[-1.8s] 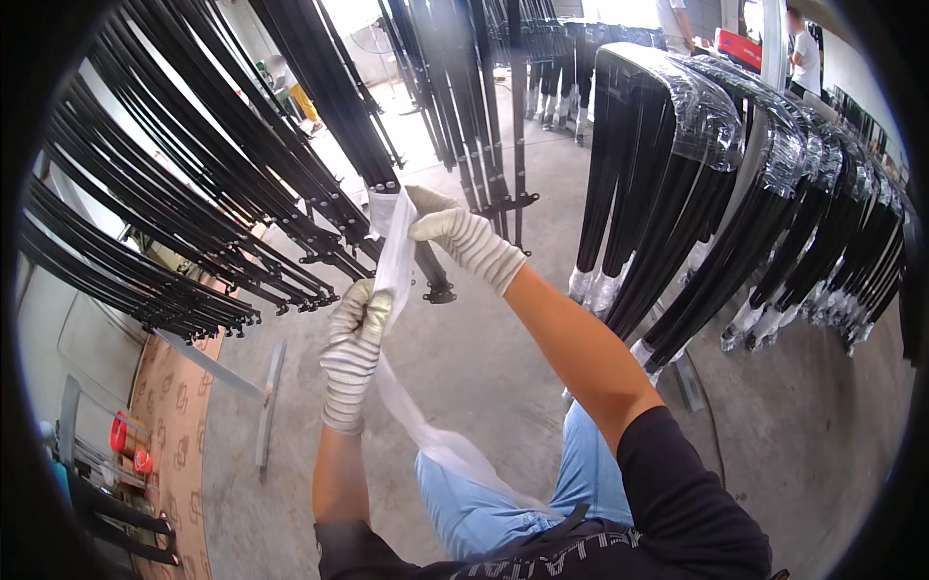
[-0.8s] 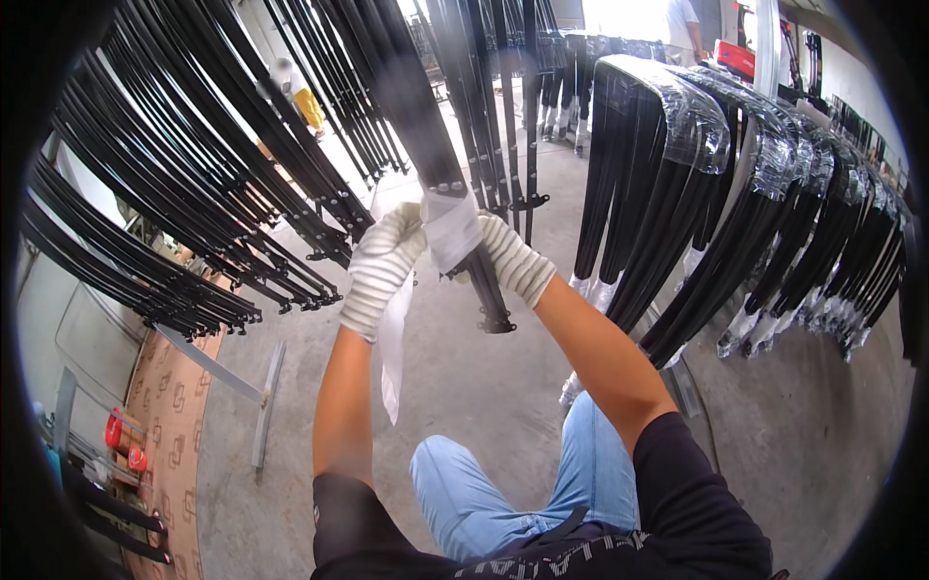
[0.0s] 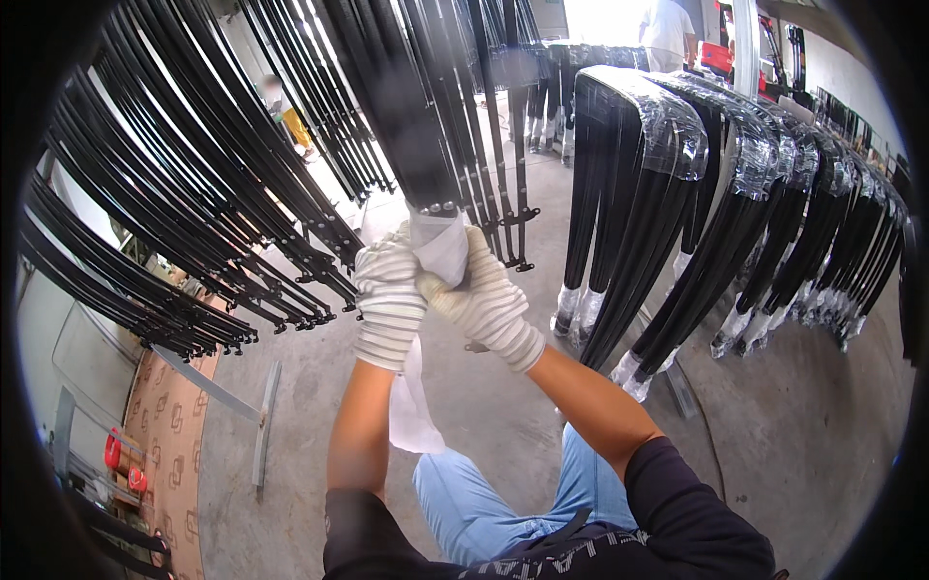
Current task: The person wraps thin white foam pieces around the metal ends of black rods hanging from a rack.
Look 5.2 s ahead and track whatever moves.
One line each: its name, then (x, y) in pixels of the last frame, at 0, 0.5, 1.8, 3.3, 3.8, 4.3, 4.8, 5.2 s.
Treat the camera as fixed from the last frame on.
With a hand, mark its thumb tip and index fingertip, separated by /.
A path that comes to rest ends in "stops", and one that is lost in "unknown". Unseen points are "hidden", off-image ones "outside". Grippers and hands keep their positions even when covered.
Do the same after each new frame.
white foam strip: (438, 249) (444, 256) (444, 270) (531, 284) (521, 270) (504, 301) (538, 259) (535, 255)
bundle of black rods: (406, 116) (418, 123) (320, 138) (396, 106) stops
left hand: (390, 254)/(384, 247) (457, 228)/(465, 215) (412, 270)/(412, 238) (509, 223)/(468, 194) (495, 235)/(447, 207) (493, 221)/(441, 206) (496, 228)/(480, 211) (484, 225)/(470, 202)
right hand: (428, 280)/(447, 232) (467, 243)/(461, 219) (472, 291)/(448, 244) (527, 262)/(531, 261) (520, 256)/(529, 254) (495, 287)/(503, 285) (532, 220)/(536, 212) (532, 215)/(536, 212)

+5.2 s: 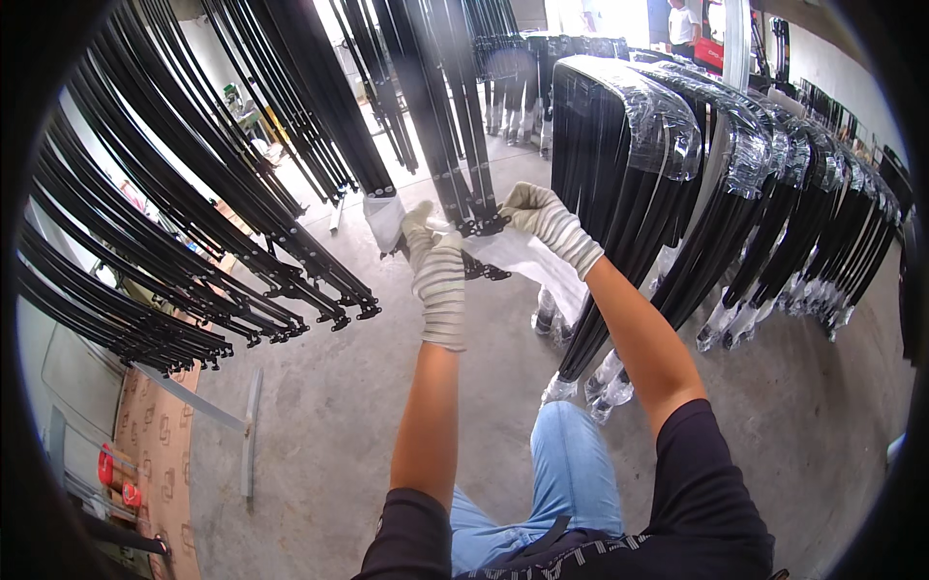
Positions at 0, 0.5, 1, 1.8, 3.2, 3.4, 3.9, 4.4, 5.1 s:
white foam strip: (508, 258) (491, 251) (494, 255) (474, 275) (519, 274) (515, 273) (470, 266) (484, 280) (526, 281)
bundle of black rods: (447, 116) (440, 119) (447, 121) (422, 133) (461, 115) (445, 114) (442, 124) (450, 139) (438, 130)
left hand: (451, 229)/(436, 205) (443, 238)/(437, 212) (457, 221)/(459, 211) (450, 245)/(412, 214) (482, 241)/(475, 230) (458, 235)/(444, 212) (468, 184)/(464, 191) (449, 196)/(470, 195) (462, 203)/(466, 209)
right hand: (504, 215)/(508, 212) (497, 215)/(489, 204) (509, 237)/(494, 222) (472, 258)/(468, 241) (513, 246)/(501, 231) (508, 255)/(501, 231) (493, 270)/(496, 265) (504, 253)/(510, 251) (490, 239)/(482, 223)

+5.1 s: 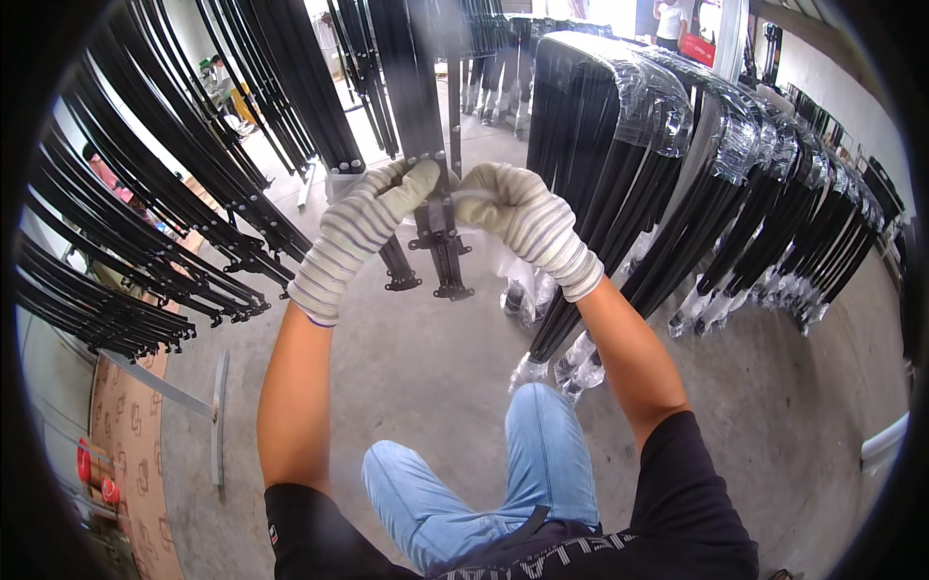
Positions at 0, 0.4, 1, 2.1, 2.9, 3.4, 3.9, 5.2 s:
white foam strip: (501, 254) (462, 220) (488, 245) (472, 248) (514, 234) (478, 241) (476, 211) (499, 203)
bundle of black rods: (414, 90) (395, 80) (400, 36) (415, 30) (369, 32) (364, 71) (391, 66) (420, 61)
left hand: (435, 168)/(438, 176) (425, 239)/(415, 214) (445, 156)/(457, 160) (467, 163)/(475, 167) (487, 144)/(510, 146) (484, 176)/(473, 102) (410, 168)/(416, 175) (335, 127)/(381, 110)
right hand: (463, 208)/(456, 191) (470, 223)/(461, 201) (481, 227)/(476, 215) (474, 246)/(471, 237) (487, 177)/(483, 169) (470, 181)/(464, 173) (470, 162)/(461, 166) (510, 160)/(504, 142)

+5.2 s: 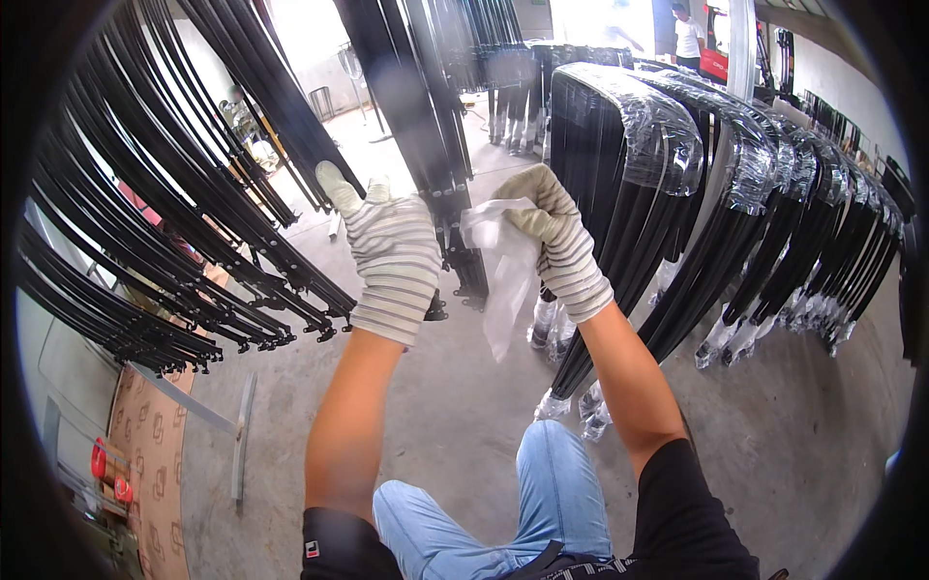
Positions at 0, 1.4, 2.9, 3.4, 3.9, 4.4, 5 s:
white foam strip: (501, 254) (466, 261) (465, 325) (417, 318) (374, 298) (383, 297) (371, 289)
bundle of black rods: (414, 116) (368, 74) (393, 119) (375, 128) (381, 128) (387, 132) (387, 133)
left hand: (342, 179)/(387, 159) (403, 203)/(414, 160) (318, 262)/(310, 247) (414, 344)/(390, 306) (347, 299)/(343, 277) (346, 274)/(348, 319) (334, 291)/(323, 283)
right hand: (510, 210)/(505, 190) (465, 228)/(455, 189) (409, 218)/(388, 218) (382, 264)/(385, 241) (406, 270)/(395, 231) (405, 250)/(403, 220) (406, 266)/(404, 236)

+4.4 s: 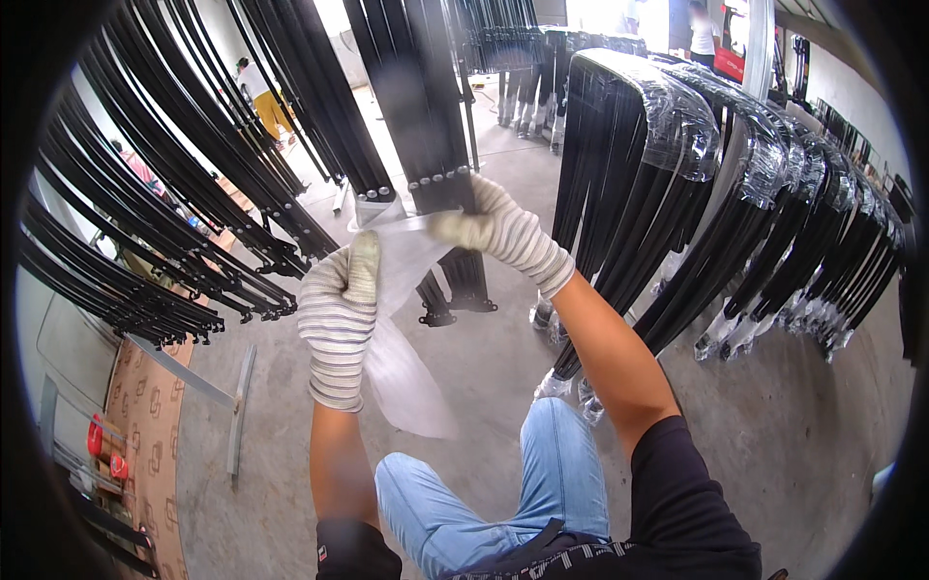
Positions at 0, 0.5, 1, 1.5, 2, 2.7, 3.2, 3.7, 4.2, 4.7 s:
white foam strip: (404, 261) (390, 254) (388, 247) (379, 253) (383, 269) (401, 249) (402, 257) (546, 216) (529, 215) (470, 245)
bundle of black rods: (334, 109) (334, 109) (334, 109) (334, 109) (349, 112) (352, 105) (315, 102) (377, 94) (373, 96) (404, 86)
bundle of black rods: (418, 99) (417, 101) (427, 97) (428, 101) (419, 104) (427, 97) (388, 102) (445, 97) (438, 93) (453, 87)
left hand: (369, 236)/(366, 283) (353, 254)/(342, 246) (338, 238)/(349, 214) (332, 258)/(347, 230) (346, 291)/(356, 256) (375, 206)/(382, 201) (389, 203)/(415, 198) (428, 222)/(441, 187) (415, 186)/(443, 177) (443, 221)/(394, 173)
right hand: (430, 215)/(427, 186) (429, 232)/(427, 203) (423, 239)/(419, 204) (421, 245)/(414, 213) (416, 261)/(397, 234) (422, 253)/(409, 222) (445, 236)/(462, 197) (647, 230)/(667, 194) (602, 215)/(583, 191) (483, 316)/(454, 268)

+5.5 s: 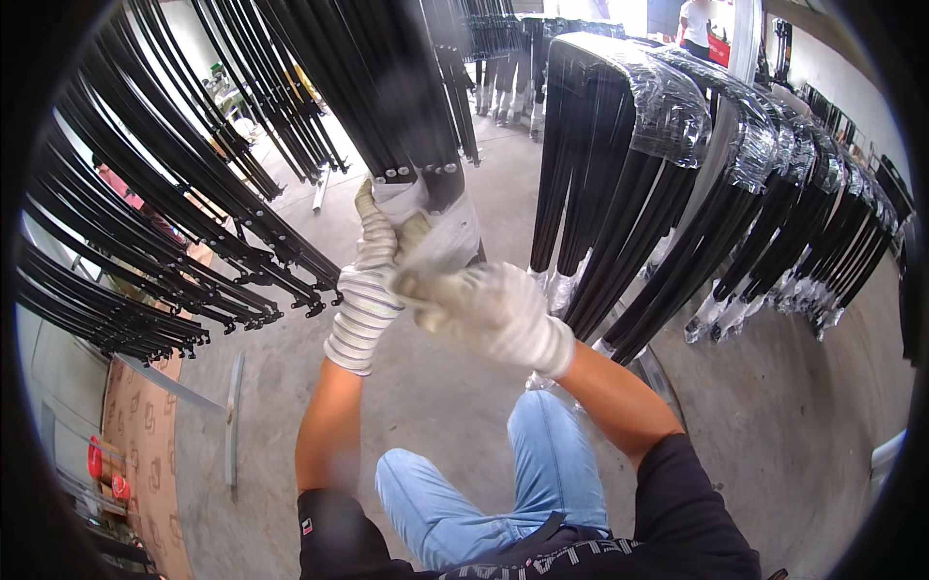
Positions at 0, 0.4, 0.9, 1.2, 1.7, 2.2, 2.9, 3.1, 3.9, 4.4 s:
white foam strip: (443, 239) (403, 224) (428, 226) (425, 224) (419, 239) (401, 240) (414, 242) (419, 247) (407, 256) (383, 259)
bundle of black rods: (363, 94) (346, 89) (385, 67) (376, 73) (373, 71) (355, 76) (371, 86) (369, 88) (354, 93) (264, 92)
bundle of black rods: (417, 87) (401, 81) (440, 53) (435, 64) (429, 64) (407, 68) (428, 78) (427, 79) (412, 84) (315, 86)
left hand: (415, 247)/(376, 192) (387, 267)/(339, 193) (389, 246)/(371, 205) (369, 235)/(372, 222) (370, 225)/(368, 216) (347, 219)/(351, 212) (352, 221)/(359, 217) (355, 227)/(360, 223) (327, 249)/(333, 240) (352, 207)/(321, 187)
right hand: (419, 313)/(413, 277) (388, 280)/(378, 234) (403, 283)/(385, 249) (392, 280)/(374, 255) (434, 223)/(484, 136) (401, 237)/(408, 170) (405, 229)/(421, 177) (436, 210)/(415, 193) (430, 236)/(354, 188) (389, 237)/(367, 204)

